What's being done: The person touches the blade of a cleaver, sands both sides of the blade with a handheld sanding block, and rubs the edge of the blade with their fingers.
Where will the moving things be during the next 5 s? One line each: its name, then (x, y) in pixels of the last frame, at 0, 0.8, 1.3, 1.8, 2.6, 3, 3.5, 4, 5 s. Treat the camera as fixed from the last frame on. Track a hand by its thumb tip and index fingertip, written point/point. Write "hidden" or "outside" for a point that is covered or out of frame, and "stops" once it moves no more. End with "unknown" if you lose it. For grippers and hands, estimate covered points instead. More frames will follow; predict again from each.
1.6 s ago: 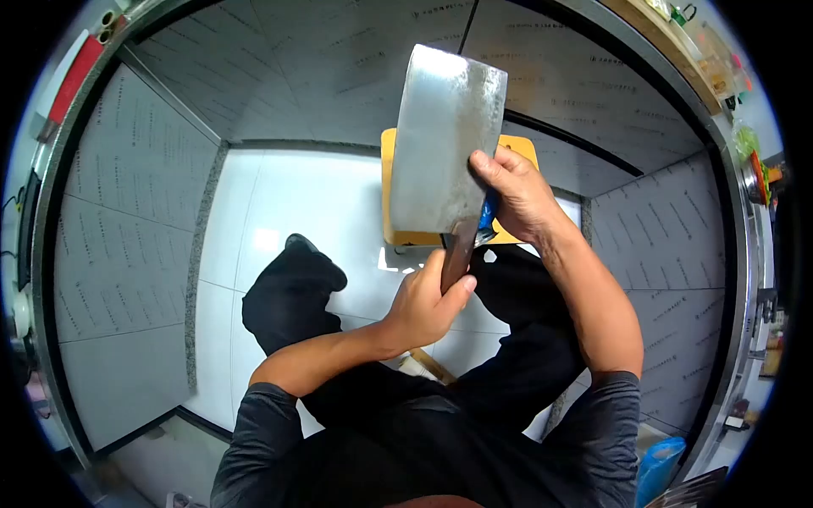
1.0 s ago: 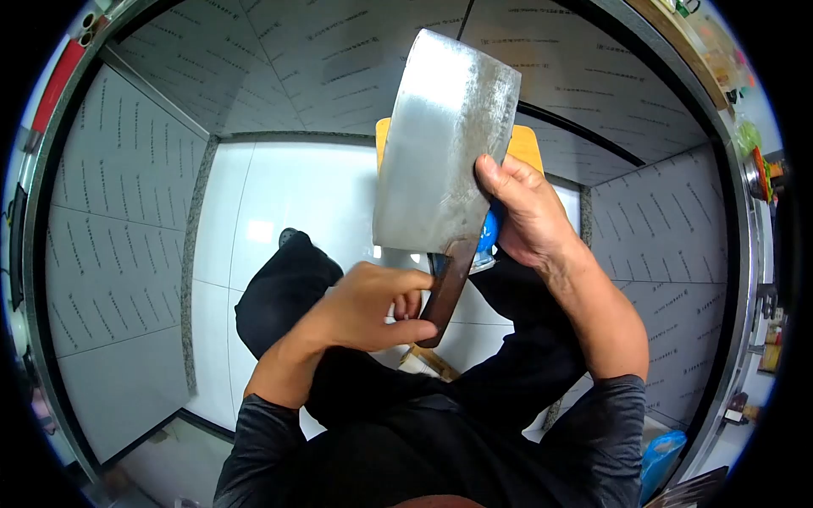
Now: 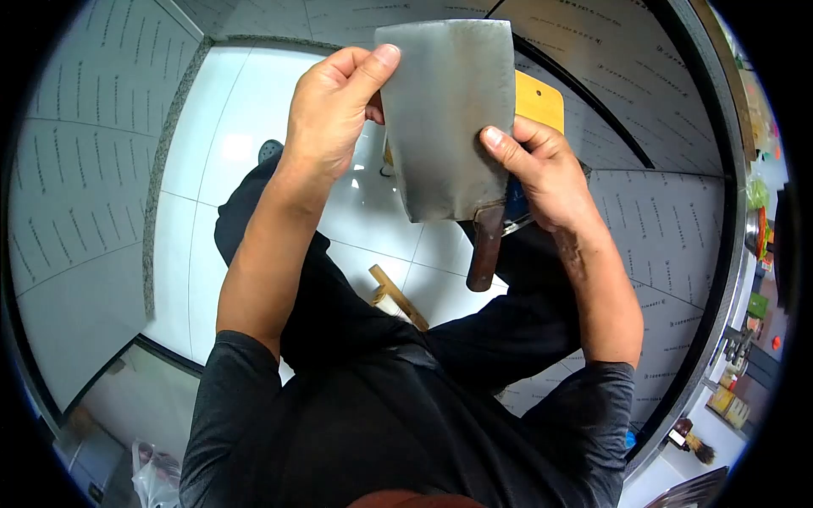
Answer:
steel cleaver with wooden handle: (450, 133) (495, 108) (492, 108) (497, 103) (510, 99) (508, 96) (513, 96) (515, 94) (451, 134)
blue handheld sanding block: (516, 201) (545, 175) (542, 175) (544, 171) (551, 169) (549, 169) (553, 170) (555, 173) (487, 201)
left hand: (394, 51)/(397, 73) (439, 123)/(434, 133) (437, 125)/(430, 140) (436, 130)/(431, 143) (442, 127)/(442, 142) (441, 140)/(432, 154) (440, 158)/(430, 166) (439, 166)/(432, 169) (441, 233)/(450, 246)
right hand: (483, 133)/(466, 137) (533, 108)/(508, 108) (530, 109)/(506, 108) (538, 99)/(513, 99) (547, 93)/(521, 90) (547, 95)/(519, 93) (550, 94)/(521, 90) (553, 94)/(525, 92) (488, 127)/(465, 127)

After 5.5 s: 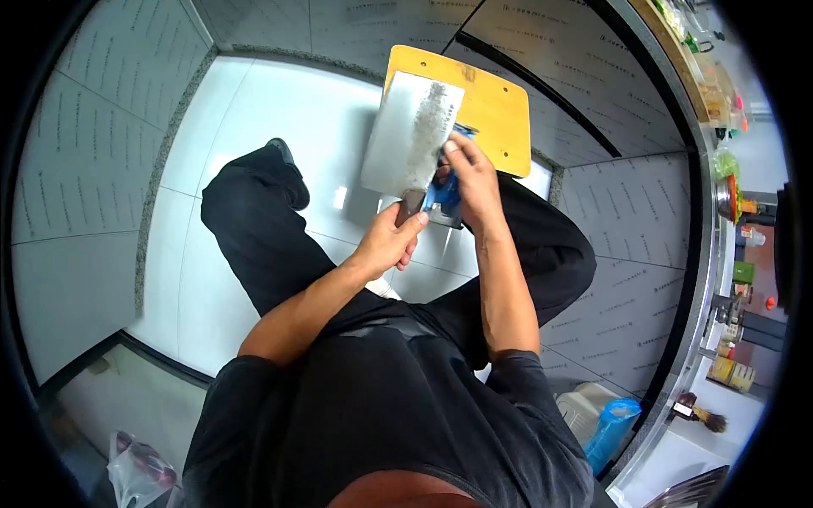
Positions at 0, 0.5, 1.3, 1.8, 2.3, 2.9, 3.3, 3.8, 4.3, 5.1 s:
steel cleaver with wooden handle: (410, 140) (402, 142) (400, 129) (394, 119) (397, 127) (394, 126) (396, 128) (401, 124) (401, 119) (396, 126)
blue handheld sanding block: (447, 180) (499, 119) (389, 111) (382, 103) (378, 82) (372, 92) (380, 78) (377, 103) (375, 100) (383, 73)
left hand: (427, 216)/(420, 224) (432, 197)/(426, 208) (423, 179)/(429, 181) (421, 167)/(422, 177) stops
right hand: (444, 144)/(441, 135) (502, 120)/(532, 100) (389, 90)/(406, 71) (382, 85)/(393, 65) (382, 69)/(393, 52) (377, 78)/(387, 59) (385, 59)/(395, 44) (380, 88)/(398, 69) (377, 87)/(389, 67) (388, 57)/(401, 41)

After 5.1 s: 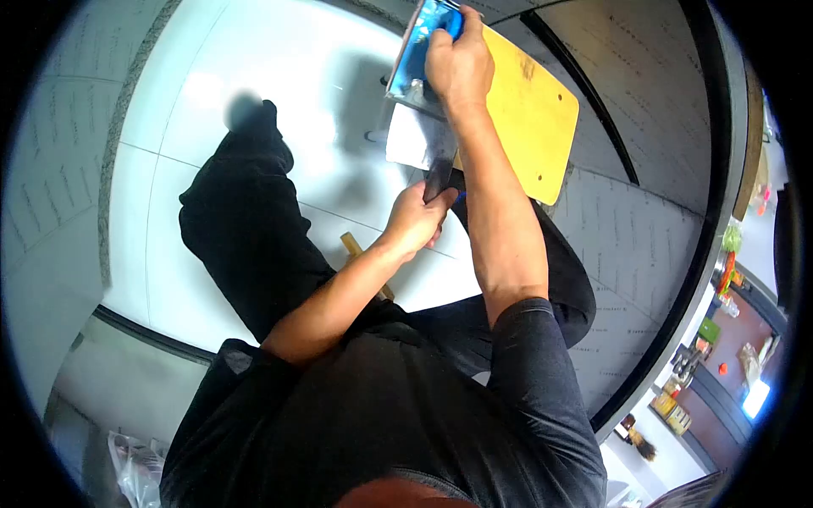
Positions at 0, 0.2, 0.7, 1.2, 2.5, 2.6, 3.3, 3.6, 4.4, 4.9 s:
steel cleaver with wooden handle: (426, 122) (435, 111) (425, 124) (433, 114) (425, 121) (428, 120) (433, 115) (427, 122) (430, 119) (436, 109)
blue handheld sanding block: (428, 51) (404, 120) (424, 57) (410, 96) (426, 52) (416, 85) (418, 90) (427, 62) (419, 77) (412, 102)
right hand: (443, 32)/(464, 11) (414, 94)/(438, 61) (437, 34)/(458, 9) (420, 83)/(447, 51) (442, 33)/(465, 11) (430, 65)/(456, 37) (432, 67)/(458, 42) (440, 43)/(464, 22) (437, 62)/(466, 33) (422, 89)/(447, 56)

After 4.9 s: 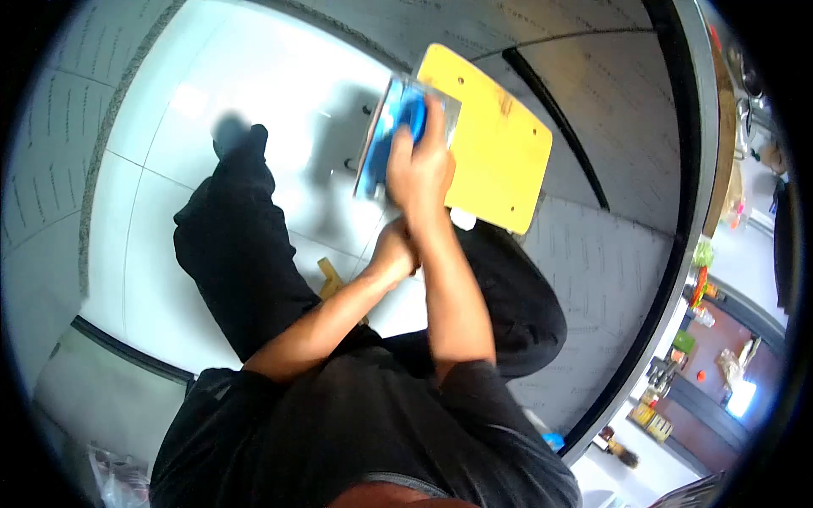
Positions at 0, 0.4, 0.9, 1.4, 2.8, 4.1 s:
blue handheld sanding block: (396, 140) (399, 124) (403, 101) (392, 155) (393, 147) (409, 101)
right hand: (407, 128)/(431, 97) (410, 112)/(433, 84) (421, 89)/(445, 62) (401, 143)/(423, 108) (400, 139)/(426, 99) (430, 82)/(450, 57)

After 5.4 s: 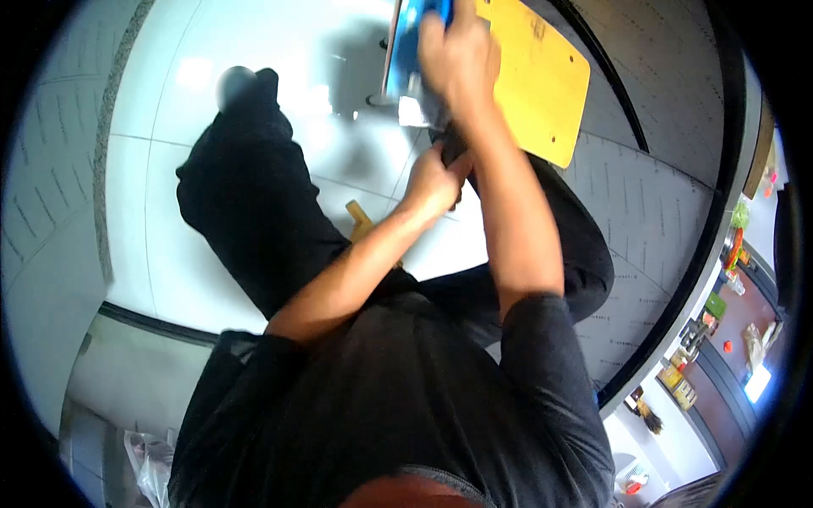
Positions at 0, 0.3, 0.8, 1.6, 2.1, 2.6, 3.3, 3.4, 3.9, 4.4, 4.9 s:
blue handheld sanding block: (426, 44) (418, 65) (427, 26) (420, 66) (420, 55) (553, 25) (530, 56) (519, 55) (464, 62) (454, 55) (454, 59)
left hand: (471, 153)/(464, 165) (476, 155)/(464, 163) (477, 153)/(466, 166) (477, 166)/(464, 165) (470, 157)/(461, 166) (478, 155)/(465, 170) (457, 141)/(472, 168) (455, 142)/(471, 169) (456, 142)/(473, 168) (457, 138)/(469, 161) (462, 132)/(475, 155)
right hand: (434, 23)/outside (423, 50)/(448, 9) (445, 10)/outside (425, 55)/(447, 19) (425, 43)/(446, 5) (559, 22)/outside (537, 61)/(550, 42) (526, 64)/(539, 43) (474, 79)/(483, 50) (468, 60)/(478, 39) (441, 55)/(478, 48)

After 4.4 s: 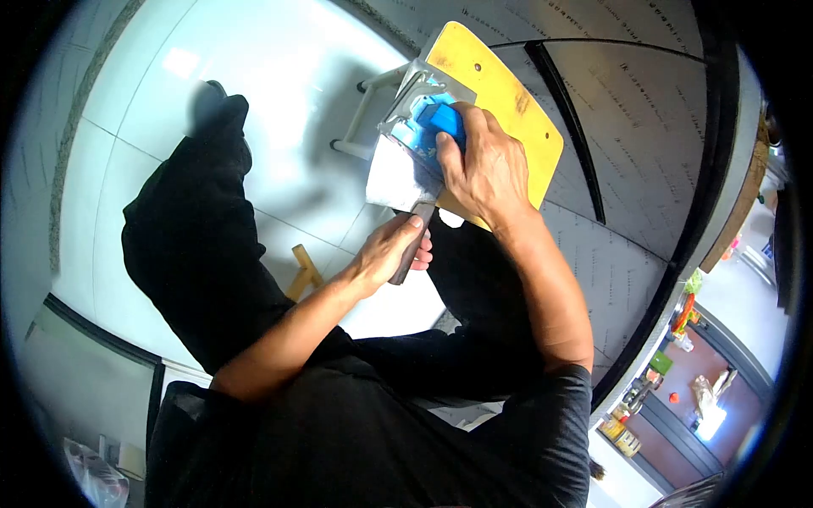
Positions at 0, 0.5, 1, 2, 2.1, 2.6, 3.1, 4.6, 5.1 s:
blue handheld sanding block: (432, 127) (431, 131) (420, 137) (415, 123) (412, 144) (450, 68) (414, 137) (416, 150) (436, 70)
left hand: (417, 213)/(424, 235) (423, 206)/(432, 230) (431, 210)/(431, 211) (430, 210)/(423, 241) (432, 204)/(428, 236) (434, 209)/(425, 237) (433, 211)/(422, 239) (438, 211)/(429, 225) (438, 208)/(428, 235)
right hand: (445, 136)/(461, 113) (419, 125)/(458, 122) (403, 135)/(444, 125) (397, 133)/(433, 125) (391, 156)/(426, 138) (434, 54)/(465, 56) (394, 143)/(427, 130) (394, 157)/(425, 134) (419, 72)/(452, 70)

